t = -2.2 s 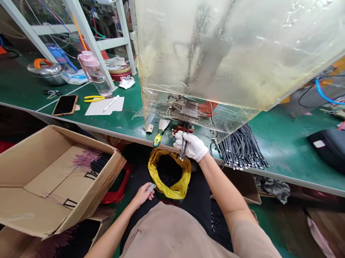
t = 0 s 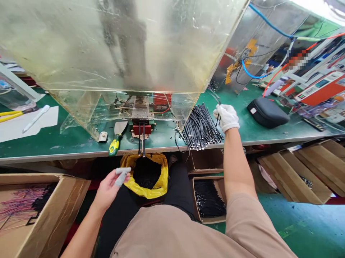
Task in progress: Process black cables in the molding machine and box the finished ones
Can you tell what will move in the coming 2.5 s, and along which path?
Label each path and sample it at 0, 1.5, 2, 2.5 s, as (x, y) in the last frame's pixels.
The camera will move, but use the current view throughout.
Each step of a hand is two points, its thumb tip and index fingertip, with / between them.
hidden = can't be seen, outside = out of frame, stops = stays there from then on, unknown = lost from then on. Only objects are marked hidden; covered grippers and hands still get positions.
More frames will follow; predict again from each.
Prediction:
pair of black cables: (142, 139) (113, 153) (54, 189) (58, 195)
pair of black cables: hidden (170, 121) (140, 149) (139, 144)
left hand: (127, 176)/(127, 171) (116, 171)/(125, 182) (40, 225)/(66, 223) (41, 240)/(68, 244)

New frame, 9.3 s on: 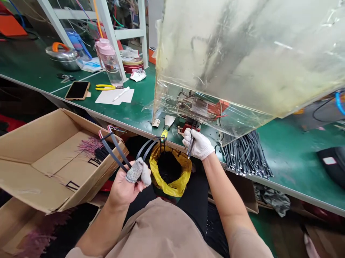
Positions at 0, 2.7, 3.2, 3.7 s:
pair of black cables: (115, 153) (142, 159) (150, 156) (151, 142)
pair of black cables: (146, 149) (156, 154) (165, 153) (162, 144)
pair of black cables: (191, 145) (192, 138) stops
left hand: (145, 168)/(146, 179) (164, 175)/(165, 170) (169, 174)/(172, 170) (178, 154)/(177, 152)

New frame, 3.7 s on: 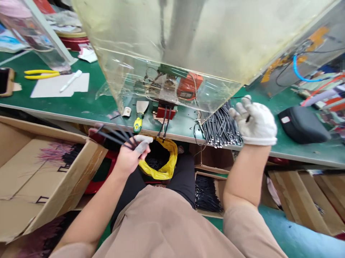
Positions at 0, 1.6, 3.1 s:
pair of black cables: (114, 136) hidden (34, 171)
pair of black cables: (123, 136) hidden (53, 153)
pair of black cables: (165, 123) hidden (93, 149)
pair of black cables: hidden (205, 125) (169, 129)

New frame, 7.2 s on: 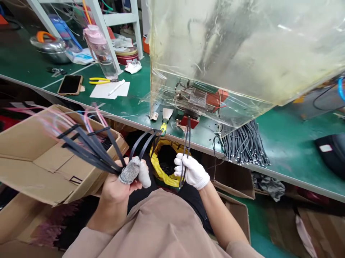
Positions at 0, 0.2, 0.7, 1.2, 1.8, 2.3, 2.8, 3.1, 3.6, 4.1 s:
pair of black cables: (89, 150) (108, 146) (102, 149) (102, 147) (121, 156) (156, 171) (141, 175) (136, 145) (175, 121) (174, 135)
pair of black cables: (97, 148) (112, 145) (107, 146) (107, 145) (126, 154) (157, 171) (145, 175) (141, 144) (176, 121) (176, 135)
pair of black cables: (111, 145) (122, 142) (117, 143) (116, 142) (134, 152) (159, 171) (149, 175) (147, 138) (177, 121) (178, 135)
pair of black cables: (141, 143) (145, 140) (140, 143) (139, 143) (153, 153) (168, 170) (160, 173) (148, 139) (178, 122) (180, 135)
pair of black cables: (186, 149) (186, 141) (185, 133) (185, 132) (183, 128) (183, 128) (183, 128) (183, 128) (184, 128) (185, 131)
left hand: (135, 163)/(134, 173) (145, 157)/(140, 168) (141, 159)/(142, 171) (140, 160)/(139, 171) (151, 169)/(150, 184) (165, 187)/(160, 199) (157, 190)/(156, 203) (164, 157)/(162, 150) (189, 134)/(185, 133) (184, 146)/(181, 157)
right hand: (183, 157)/(180, 156) (183, 145)/(183, 145) (185, 121)/(183, 119) (185, 119)/(181, 116) (176, 137)/(166, 149) (176, 147)/(173, 150) (189, 148)/(190, 151) (185, 154)/(187, 156) (190, 153)/(188, 153) (194, 131)/(189, 132)

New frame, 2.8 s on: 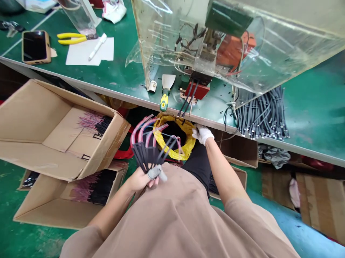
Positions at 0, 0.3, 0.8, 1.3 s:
pair of black cables: (144, 154) (133, 124) (178, 92) (177, 109)
pair of black cables: (149, 154) (138, 122) (179, 92) (179, 109)
pair of black cables: (153, 154) (144, 114) (181, 92) (182, 109)
pair of black cables: (164, 151) (146, 116) (181, 92) (185, 109)
left hand: (162, 168)/(163, 179) (167, 136)/(165, 128) (196, 108)/(190, 107) (190, 122)/(186, 135)
right hand: (194, 124)/(196, 127) (190, 131)/(192, 132) (197, 130)/(194, 129) (203, 103)/(197, 105)

